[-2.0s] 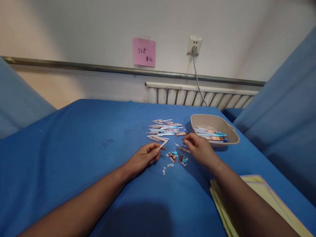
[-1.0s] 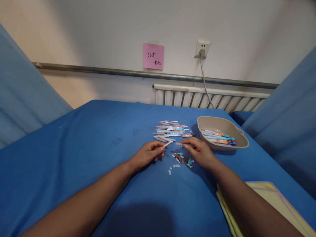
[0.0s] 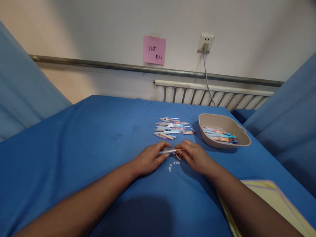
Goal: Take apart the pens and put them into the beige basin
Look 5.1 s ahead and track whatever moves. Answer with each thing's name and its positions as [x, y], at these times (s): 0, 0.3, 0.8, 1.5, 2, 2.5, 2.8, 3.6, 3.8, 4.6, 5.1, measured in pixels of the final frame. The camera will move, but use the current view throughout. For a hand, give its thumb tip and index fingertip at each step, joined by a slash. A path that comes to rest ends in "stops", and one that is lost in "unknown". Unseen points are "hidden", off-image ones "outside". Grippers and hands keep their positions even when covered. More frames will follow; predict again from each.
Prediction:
left hand: [169, 156]/[173, 150] [170, 155]/[173, 153] [171, 154]/[174, 154] [169, 151]/[171, 155] [169, 152]/[172, 151] [167, 153]/[170, 149] [167, 153]/[170, 149] [167, 153]/[169, 148] [166, 151]/[169, 148] stops
right hand: [179, 152]/[175, 152] [179, 153]/[177, 153] [177, 154]/[176, 149] [177, 152]/[177, 151] [177, 151]/[178, 150] [176, 150]/[179, 156] [178, 148]/[177, 155] [180, 143]/[185, 154] [181, 142]/[187, 153] [180, 145]/[181, 145] [181, 143]/[185, 151]

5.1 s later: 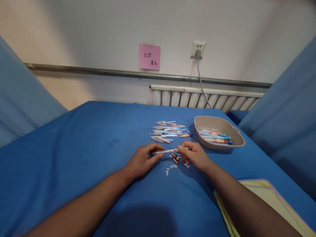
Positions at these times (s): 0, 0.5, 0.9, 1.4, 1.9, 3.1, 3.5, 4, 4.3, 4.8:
pale pink pen front barrel with refill: [159, 153] [159, 152] [159, 152] [158, 151] [159, 151] [166, 150] [167, 151] [171, 140] [209, 122] hidden
pink patterned pen rear barrel: [173, 151] [174, 151] [174, 152] [173, 150] [174, 151] [175, 146] [175, 147] [179, 132] [222, 122] hidden
left hand: [162, 155]/[164, 152] [163, 154]/[163, 151] [162, 154]/[163, 151] [163, 153]/[163, 151] [163, 154]/[163, 152] [165, 152]/[167, 152] [167, 154]/[169, 153] [174, 143]/[172, 143] [208, 123]/[205, 123] [211, 129]/[210, 127]
right hand: [177, 147]/[182, 155] [178, 146]/[178, 156] [177, 149]/[180, 156] [178, 149]/[177, 152] [179, 149]/[181, 157] [178, 149]/[178, 147] [179, 148]/[178, 146] [187, 131]/[179, 133] [176, 141]/[173, 141] [176, 151]/[173, 149]

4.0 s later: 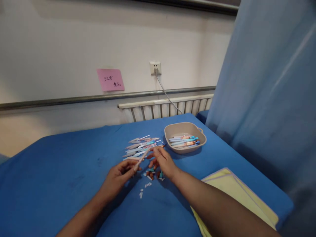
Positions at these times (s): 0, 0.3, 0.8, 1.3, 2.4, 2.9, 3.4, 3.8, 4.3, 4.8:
pale pink pen front barrel with refill: [138, 163] [173, 134] hidden hidden hidden hidden hidden hidden hidden hidden
pink patterned pen rear barrel: [146, 153] [184, 132] hidden hidden hidden hidden hidden hidden hidden hidden
white pen refill: hidden hidden hidden hidden hidden [141, 160] [141, 158] [136, 166] [139, 180] [146, 167]
left hand: [140, 166]/[141, 166] [171, 136]/[171, 136] [183, 137]/[182, 136] [129, 156]/[131, 154] [126, 169]/[132, 165] [117, 166]/[123, 162] [120, 164]/[124, 160] [124, 168]/[126, 166] [132, 180]/[135, 171] [125, 179]/[130, 175]
right hand: [153, 149]/[149, 152] [147, 162]/[146, 162] [148, 173]/[147, 170] [155, 159]/[153, 160] [150, 156]/[147, 154] [148, 160]/[145, 160] [147, 160]/[143, 158] [143, 169]/[140, 167] [143, 182]/[141, 184] [149, 171]/[149, 172]

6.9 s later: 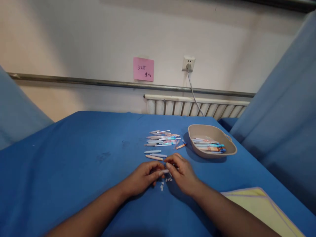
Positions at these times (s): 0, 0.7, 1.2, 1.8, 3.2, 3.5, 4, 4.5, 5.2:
white pen refill: [167, 171] [172, 165] [157, 150] [168, 160] [167, 169] [173, 176] [168, 169] stops
pale lilac pen front barrel: [162, 172] [163, 171] [153, 165] [162, 165] [149, 156] [148, 154] [150, 156] [145, 154] [155, 160]
left hand: [165, 172]/[167, 175] [164, 172]/[166, 174] [155, 160]/[160, 159] [161, 166]/[163, 169] [156, 159]/[155, 158] [153, 155]/[153, 156] [156, 156]/[155, 159] [151, 157]/[152, 156] [156, 157]/[154, 161]
right hand: [168, 165]/[164, 162] [181, 149]/[178, 142] [186, 155]/[180, 154] [172, 157]/[170, 155] [165, 170]/[161, 166] stops

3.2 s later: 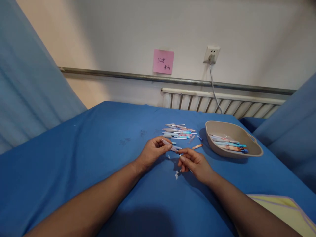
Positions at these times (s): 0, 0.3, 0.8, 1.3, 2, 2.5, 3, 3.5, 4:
white pen refill: [182, 157] [188, 165] [183, 157] [183, 157] [182, 157] [185, 160] [189, 161] [187, 167] [191, 168]
pale lilac pen front barrel: [166, 143] [165, 141] [167, 143] [162, 141] [171, 148] [172, 153] [173, 155] [178, 164] [181, 167]
left hand: [173, 146]/[171, 145] [170, 142]/[169, 144] [172, 144]/[171, 147] [168, 144]/[168, 143] [173, 145]/[170, 148] [180, 155]/[176, 155] [181, 157]/[176, 157] [187, 168]/[182, 166] [187, 168]/[187, 170]
right hand: [180, 158]/[176, 154] [182, 155]/[179, 153] [181, 155]/[179, 154] [181, 155]/[179, 156] [181, 157]/[178, 156] [185, 153]/[183, 158] [190, 150]/[188, 155] [189, 159]/[185, 158] [196, 147]/[186, 147]

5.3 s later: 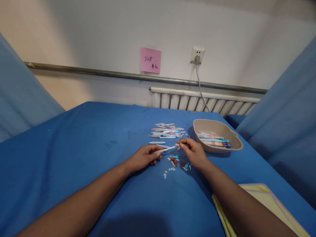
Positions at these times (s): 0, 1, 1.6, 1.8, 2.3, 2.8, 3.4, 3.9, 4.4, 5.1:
white pen refill: [170, 148] [168, 156] [167, 158] [167, 157] [167, 157] [167, 145] [161, 137] [164, 140] [171, 150] [169, 158]
pale lilac pen front barrel: [159, 151] [160, 157] [161, 159] [159, 158] [160, 159] [158, 150] [155, 144] [156, 146] [160, 153] [161, 159]
orange patterned pen rear barrel: [179, 145] [176, 155] [172, 158] [175, 157] [177, 153] [181, 146] [182, 154] [182, 154] [182, 154] hidden
lilac patterned pen rear barrel: hidden hidden hidden hidden hidden hidden [180, 135] [180, 141] [180, 148] [176, 156]
left hand: [164, 154]/[167, 152] [166, 160]/[171, 158] [168, 161]/[170, 160] [167, 160]/[167, 159] [166, 160]/[171, 159] [159, 151]/[163, 149] [157, 146]/[158, 143] [159, 148]/[161, 145] [163, 155]/[169, 152] [167, 161]/[172, 160]
right hand: [180, 145]/[177, 146] [174, 155]/[170, 156] [171, 159]/[171, 161] [171, 159]/[170, 158] [175, 155]/[174, 156] [181, 145]/[181, 148] [184, 142]/[178, 137] [180, 145]/[179, 143] [182, 150]/[178, 148] [176, 158]/[173, 159]

